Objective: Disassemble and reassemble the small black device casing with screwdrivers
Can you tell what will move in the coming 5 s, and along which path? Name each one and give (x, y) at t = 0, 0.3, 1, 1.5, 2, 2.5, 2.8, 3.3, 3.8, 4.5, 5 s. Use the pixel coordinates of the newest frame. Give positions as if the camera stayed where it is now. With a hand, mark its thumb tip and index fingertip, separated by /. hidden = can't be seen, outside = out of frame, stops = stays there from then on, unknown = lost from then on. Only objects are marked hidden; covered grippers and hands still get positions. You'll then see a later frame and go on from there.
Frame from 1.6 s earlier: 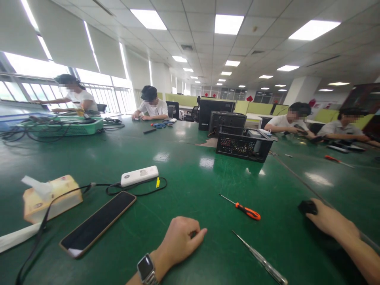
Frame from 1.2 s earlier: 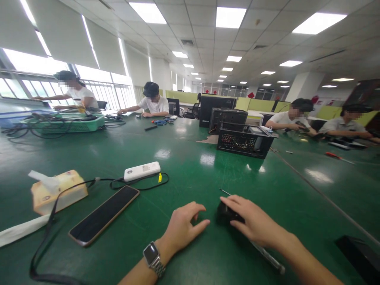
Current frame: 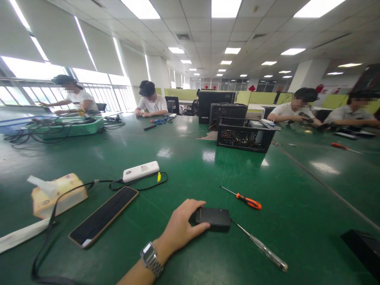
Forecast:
orange-handled screwdriver: (246, 200) (246, 200) (246, 200) (248, 201) (248, 201) (255, 175) (236, 181) (235, 182) (231, 181) (234, 187) (230, 181)

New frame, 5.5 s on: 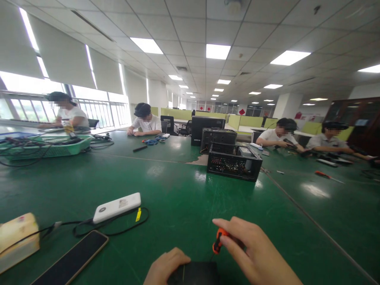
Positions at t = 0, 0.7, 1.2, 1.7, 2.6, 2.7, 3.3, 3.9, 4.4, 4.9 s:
orange-handled screwdriver: (218, 241) (219, 235) (212, 229) (211, 236) (218, 250) (220, 246) (217, 239) (208, 247) (205, 251) (199, 266)
right hand: (222, 238)/(212, 228) (225, 223)/(215, 211) (212, 222)/(208, 208) (210, 227)/(208, 224) (221, 236)/(217, 224) (222, 233)/(221, 220) (220, 234)/(217, 213) (213, 238)/(211, 217) (210, 241)/(207, 221) (199, 249)/(193, 237)

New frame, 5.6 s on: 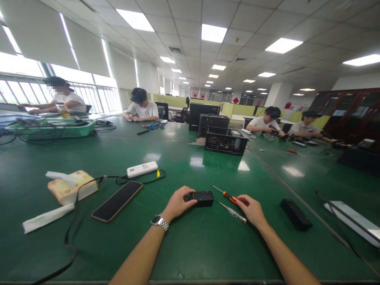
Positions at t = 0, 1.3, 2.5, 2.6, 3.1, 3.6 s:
small black device casing: (202, 199) (200, 204) (207, 210) stops
clear-handled tester screwdriver: (233, 212) (228, 209) (222, 208) (221, 206) (234, 212) (230, 204)
flat black cover plate: hidden hidden (207, 185) (207, 185) (207, 185) (204, 173)
left hand: (196, 201)/(196, 194) (193, 205)/(194, 198) (201, 214)/(201, 204) (201, 214)/(201, 204) (202, 212)/(202, 202) (205, 218)/(202, 200)
right hand: (237, 199)/(237, 199) (229, 212)/(227, 210) (217, 217)/(216, 208) (219, 215)/(217, 206) (226, 199)/(228, 196) (202, 176)/(202, 171)

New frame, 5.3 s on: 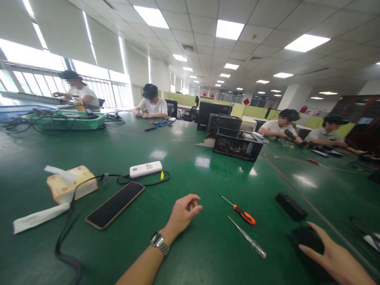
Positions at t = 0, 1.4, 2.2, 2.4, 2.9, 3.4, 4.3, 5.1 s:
small black device casing: (308, 240) (208, 218) stops
flat black cover plate: hidden (243, 204) (263, 194) (259, 191) hidden hidden hidden hidden
left hand: (202, 205)/(201, 202) (206, 224)/(208, 210) stops
right hand: (303, 241)/(304, 223) (237, 206)/(236, 199) (257, 196)/(257, 190) (257, 193)/(258, 187) (256, 190)/(257, 199) (252, 190)/(254, 197) (252, 190)/(250, 194) (252, 191)/(249, 193)

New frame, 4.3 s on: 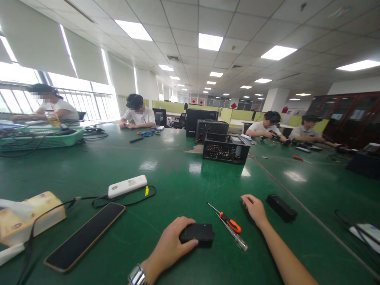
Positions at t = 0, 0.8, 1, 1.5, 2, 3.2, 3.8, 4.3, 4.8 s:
right hand: (243, 197)/(242, 200) (243, 197)/(241, 200) (243, 197)/(241, 200) (243, 197)/(241, 200) (243, 197)/(241, 200) (243, 197)/(241, 200) (242, 197)/(241, 200) (242, 197)/(241, 200) (248, 201)/(250, 198)

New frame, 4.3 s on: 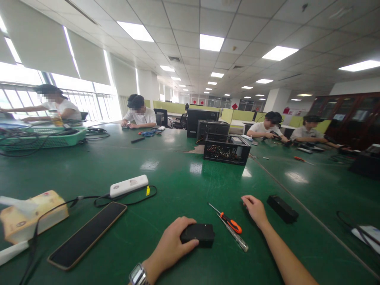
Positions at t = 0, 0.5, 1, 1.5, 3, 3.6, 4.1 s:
small black device casing: (198, 234) (198, 234) (198, 235) (198, 234) hidden (204, 218) (203, 217)
flat black cover plate: hidden hidden hidden (249, 201) (258, 179) hidden hidden
long black device casing: (283, 209) (283, 209) (283, 209) (283, 209) (283, 209) (283, 209) (256, 209)
right hand: (243, 198)/(241, 201) (249, 201)/(251, 199) (246, 200)/(250, 198) (244, 200)/(247, 198) (256, 181)/(257, 178) (249, 176)/(249, 177) (260, 212)/(254, 201)

